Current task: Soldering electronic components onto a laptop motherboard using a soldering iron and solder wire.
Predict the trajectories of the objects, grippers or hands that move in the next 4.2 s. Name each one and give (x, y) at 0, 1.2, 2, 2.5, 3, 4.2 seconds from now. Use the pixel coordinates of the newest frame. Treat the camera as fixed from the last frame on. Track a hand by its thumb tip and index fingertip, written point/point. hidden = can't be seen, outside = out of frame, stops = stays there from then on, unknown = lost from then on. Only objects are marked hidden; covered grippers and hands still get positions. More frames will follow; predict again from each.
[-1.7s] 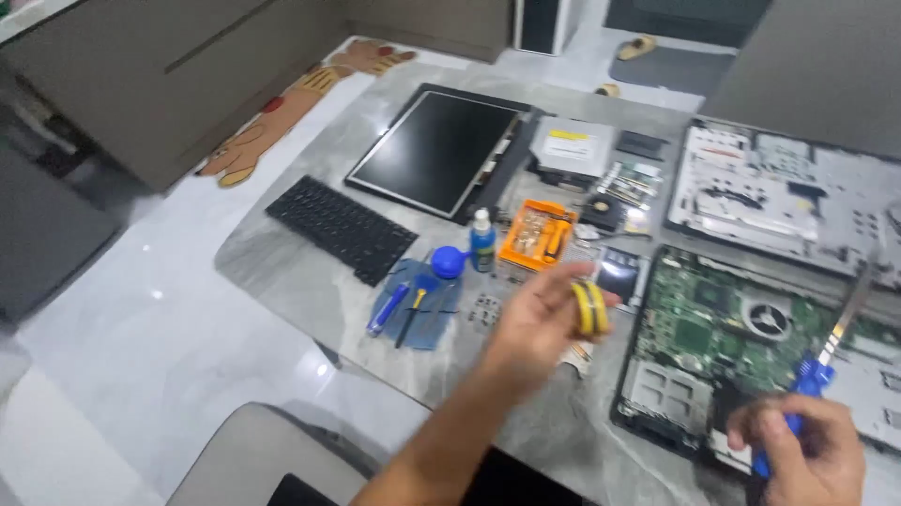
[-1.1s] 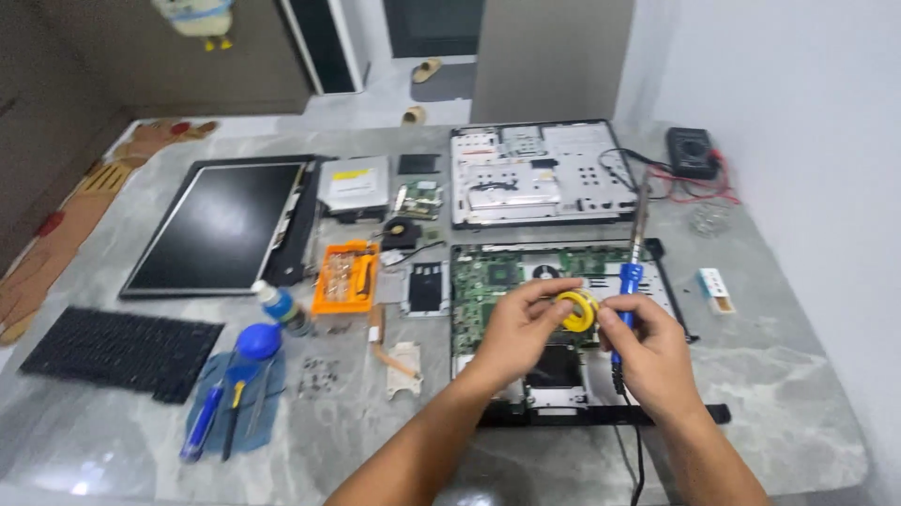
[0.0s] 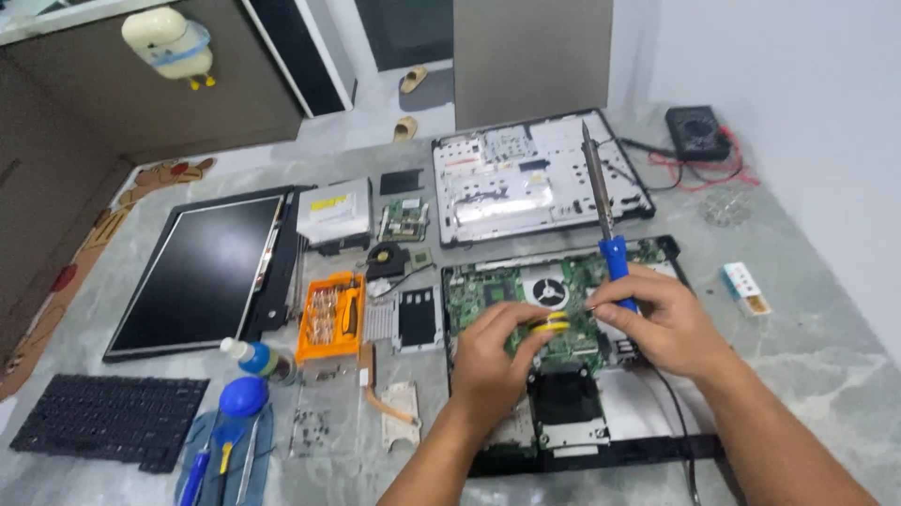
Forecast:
blue-handled soldering iron: (614, 253) (613, 263) (652, 242) (619, 249) (650, 237) outside
yellow spool of solder wire: (550, 322) (500, 322) (501, 335) (503, 342) (507, 344) (498, 341)
left hand: (552, 330)/(550, 313) (539, 322)/(544, 320) (526, 310)/(531, 318) (527, 318)/(529, 320) (536, 321)/(536, 323) (532, 320)/(512, 345)
right hand: (595, 301)/(589, 302) (596, 315)/(592, 314) (616, 285)/(610, 283) (602, 302)/(586, 281) (625, 283)/(613, 294) outside

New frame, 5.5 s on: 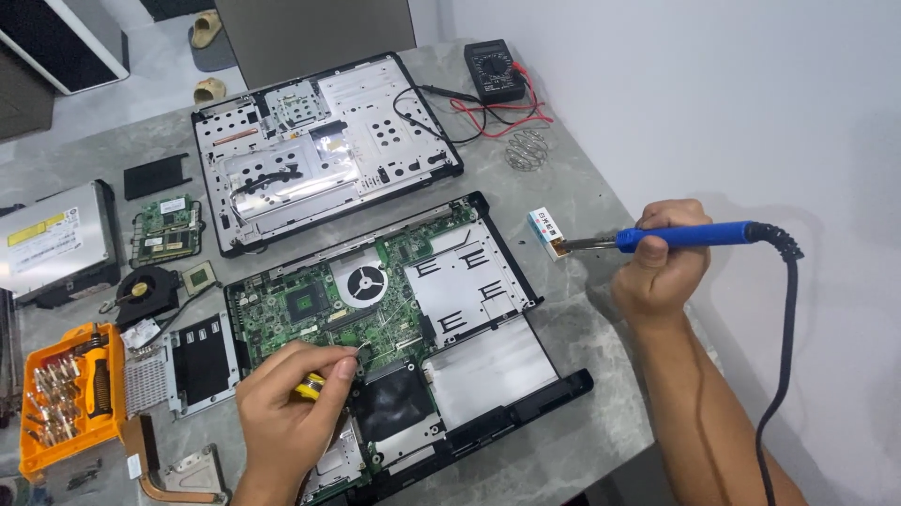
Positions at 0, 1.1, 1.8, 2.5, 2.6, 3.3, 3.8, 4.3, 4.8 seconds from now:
blue-handled soldering iron: (633, 240) (626, 239) (630, 238) (619, 239) (619, 239) (657, 240) (653, 226) (499, 275) (414, 242)
yellow spool of solder wire: (311, 387) (313, 388) (312, 388) (310, 388) (310, 388) (311, 387) (285, 390) (197, 395) (173, 425)
left hand: (349, 358)/(353, 355) (352, 361)/(355, 358) (351, 360)/(355, 358) (351, 360)/(354, 358) (351, 360)/(354, 358) (351, 358)/(354, 356) (321, 357)/(338, 356) (236, 373)/(237, 388) (172, 381)/(165, 405)
right hand: (658, 240)/(647, 227) (647, 235)/(634, 232) (656, 236)/(641, 229) (639, 236)/(629, 233) (639, 235)/(629, 232) (696, 246)/(686, 224) (705, 225)/(685, 217) (550, 280)/(545, 248) (444, 241)/(456, 223)

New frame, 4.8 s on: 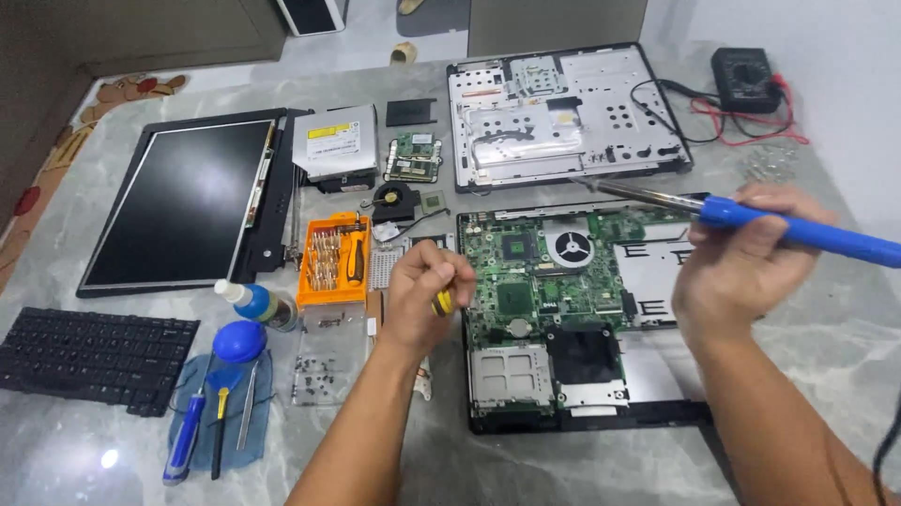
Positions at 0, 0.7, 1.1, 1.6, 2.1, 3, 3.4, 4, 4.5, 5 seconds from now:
blue-handled soldering iron: (721, 212) (699, 213) (702, 213) (715, 240) (707, 252) (703, 258) (693, 264) (684, 269) stops
yellow spool of solder wire: (443, 301) (459, 300) (455, 293) (446, 283) (472, 289) (499, 273) (502, 276) (506, 278) stops
left hand: (454, 267)/(440, 285) (464, 262)/(466, 267) (458, 253)/(461, 258) (456, 243)/(455, 251) (515, 283)/(504, 273) (537, 260)/(533, 257) (544, 264)/(541, 259) (547, 267)/(544, 264) stops
right hand: (778, 216)/(769, 207) (737, 204)/(741, 212) (734, 210)/(736, 213) (747, 235)/(764, 243) (735, 238)/(752, 240) (724, 237)/(748, 239) (712, 240)/(737, 246) (704, 246)/(727, 249) stops

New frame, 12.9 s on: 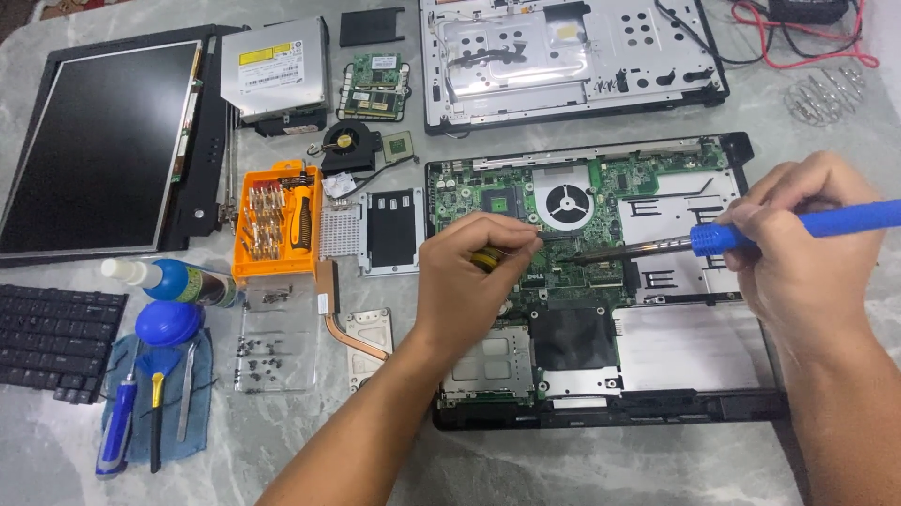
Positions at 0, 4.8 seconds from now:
yellow spool of solder wire: (486, 259) (334, 224)
left hand: (538, 246)/(534, 243) (373, 196)/(373, 195)

